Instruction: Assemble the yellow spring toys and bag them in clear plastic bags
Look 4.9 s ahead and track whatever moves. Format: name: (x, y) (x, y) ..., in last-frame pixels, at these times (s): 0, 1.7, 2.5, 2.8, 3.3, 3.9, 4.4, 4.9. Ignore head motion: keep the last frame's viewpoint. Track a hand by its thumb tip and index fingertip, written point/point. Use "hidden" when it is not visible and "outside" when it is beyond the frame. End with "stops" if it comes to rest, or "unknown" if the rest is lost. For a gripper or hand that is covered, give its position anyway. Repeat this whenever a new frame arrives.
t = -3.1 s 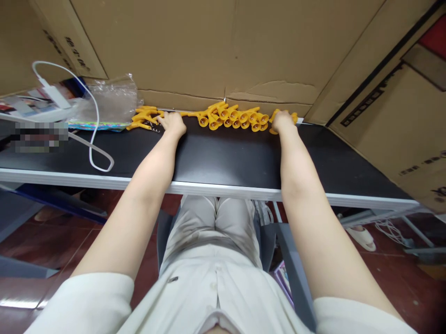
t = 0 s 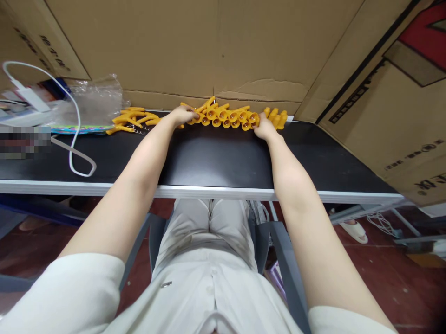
yellow T-handle corkscrew: (190, 109) (193, 113) (189, 112) (177, 103) (182, 109) (184, 104) (191, 104) (199, 115)
yellow plastic corkscrew sleeve: (266, 113) (266, 113) (266, 113) (265, 113) (265, 113) (265, 112) (230, 114) (223, 120)
assembled yellow corkscrew: (203, 109) (198, 109) (195, 105) stops
left hand: (197, 118)/(195, 117) (199, 130)/(193, 121) (194, 118)/(191, 115) (186, 111)/(181, 105) (186, 111)/(191, 102) (189, 113)/(188, 104) (193, 113)/(192, 106) (194, 120)/(196, 116)

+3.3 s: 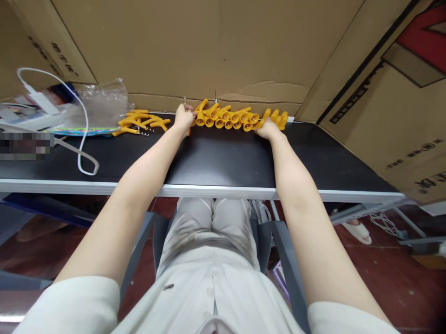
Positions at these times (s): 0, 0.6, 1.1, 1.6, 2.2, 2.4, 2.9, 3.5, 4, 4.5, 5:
yellow T-handle corkscrew: (186, 110) (188, 106) (195, 106) (203, 117) (204, 118) (207, 118) (205, 118) (201, 115) stops
yellow plastic corkscrew sleeve: (267, 114) (268, 113) (234, 115) (226, 121) (224, 121) (225, 119) (225, 117) (222, 117) (220, 113) stops
left hand: (190, 113)/(195, 104) (193, 114)/(192, 106) (197, 114)/(196, 108) (198, 121)/(199, 118) (200, 124)/(202, 115) (203, 125)/(206, 115) (202, 125)/(204, 113) (198, 120)/(200, 110) (196, 117)/(199, 108) (201, 118)/(204, 105) (200, 118)/(201, 105)

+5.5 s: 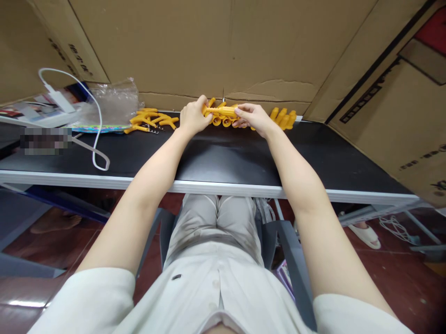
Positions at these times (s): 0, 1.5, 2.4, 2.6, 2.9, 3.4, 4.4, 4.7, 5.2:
yellow T-handle corkscrew: (208, 110) (211, 109) (260, 90) (256, 86) (240, 106) stops
yellow plastic corkscrew sleeve: (228, 111) (231, 108) (270, 93) (262, 94) (248, 110) stops
left hand: (208, 115)/(206, 107) (214, 117)/(214, 101) (206, 129)/(204, 118) (207, 130)/(203, 118) (207, 131)/(205, 118) (208, 132)/(205, 117) (208, 132)/(204, 117) (208, 132)/(204, 116) (179, 127)/(172, 119)
right hand: (232, 109)/(231, 111) (230, 101)/(237, 104) (263, 94)/(266, 82) (251, 98)/(254, 86) (247, 120)/(241, 109) (281, 111)/(287, 106) (279, 127)/(286, 116) (278, 129)/(281, 123) (277, 129)/(279, 126)

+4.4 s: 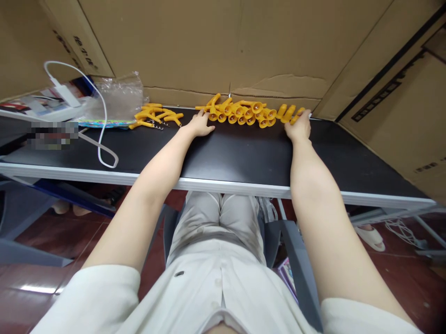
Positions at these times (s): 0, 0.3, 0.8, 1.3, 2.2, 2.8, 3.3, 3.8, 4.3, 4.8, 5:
yellow T-handle corkscrew: (173, 117) (173, 117) (169, 115) (186, 123) (199, 96) (212, 105) (216, 106) (222, 110) (217, 112) (219, 107) (219, 106)
yellow plastic corkscrew sleeve: (298, 115) (298, 116) (300, 115) (293, 110) (278, 100) (248, 110) (249, 109) (240, 110) (237, 110) (241, 110) (243, 107)
left hand: (213, 129)/(210, 114) (214, 129)/(209, 113) (184, 123)/(177, 115) (188, 118)/(179, 114) (209, 91)/(207, 86) (212, 91)/(212, 92) (215, 87)/(214, 95) (229, 114)/(224, 105) (214, 117)/(215, 110) (217, 113)/(218, 104) (218, 114)/(221, 101)
right hand: (287, 124)/(295, 113) (285, 127)/(289, 120) (285, 127)/(287, 124) unknown

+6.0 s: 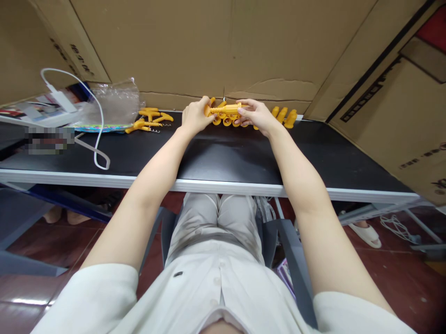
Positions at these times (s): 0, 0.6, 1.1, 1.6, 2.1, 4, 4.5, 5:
yellow T-handle corkscrew: (213, 110) (212, 111) (229, 93) (239, 104) (239, 92) (241, 104) stops
yellow plastic corkscrew sleeve: (233, 109) (233, 110) (252, 93) (255, 107) (253, 95) (251, 108) stops
yellow T-handle corkscrew: hidden hidden (162, 118) (162, 118) (162, 118) (167, 112) (187, 79) (194, 90)
yellow T-handle corkscrew: (138, 128) (138, 128) (138, 128) (138, 128) (138, 128) (158, 130) (155, 130) (152, 131)
left hand: (213, 117)/(214, 103) (210, 120)/(213, 107) (213, 115)/(205, 87) (208, 130)/(203, 116) (204, 127)/(201, 115) (173, 119)/(171, 116) (191, 89)/(189, 90) (206, 101)/(199, 97)
right hand: (232, 108)/(232, 104) (230, 109)/(232, 106) (244, 90)/(246, 86) (248, 107)/(250, 102) (245, 98)/(241, 89) unknown

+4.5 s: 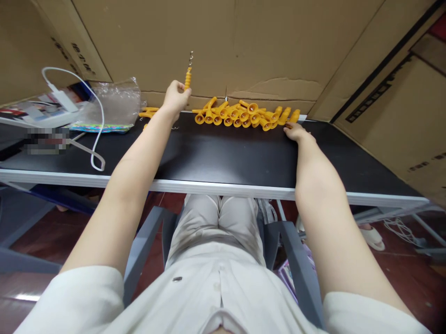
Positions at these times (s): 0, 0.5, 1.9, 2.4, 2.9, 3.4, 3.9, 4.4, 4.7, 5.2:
yellow T-handle corkscrew: (188, 79) (195, 89) (208, 115) (211, 116) (212, 112) stops
yellow plastic corkscrew sleeve: (294, 117) (300, 112) (243, 111) (234, 115) (234, 113) stops
left hand: (193, 89)/(191, 90) (208, 101)/(201, 97) (205, 119)/(206, 113) (209, 119)/(212, 113) (207, 118)/(211, 110) (208, 118)/(212, 111) (208, 117)/(211, 108) (210, 116)/(214, 107) (209, 116)/(213, 108) (214, 117)/(211, 109)
right hand: (283, 129)/(283, 125) (295, 113)/(296, 109) (238, 119)/(241, 108) (230, 115)/(235, 110) (237, 104)/(237, 117) (236, 108)/(237, 111) (236, 109)/(235, 110) (243, 91)/(239, 118) (241, 96)/(234, 110) (234, 105)/(236, 104)

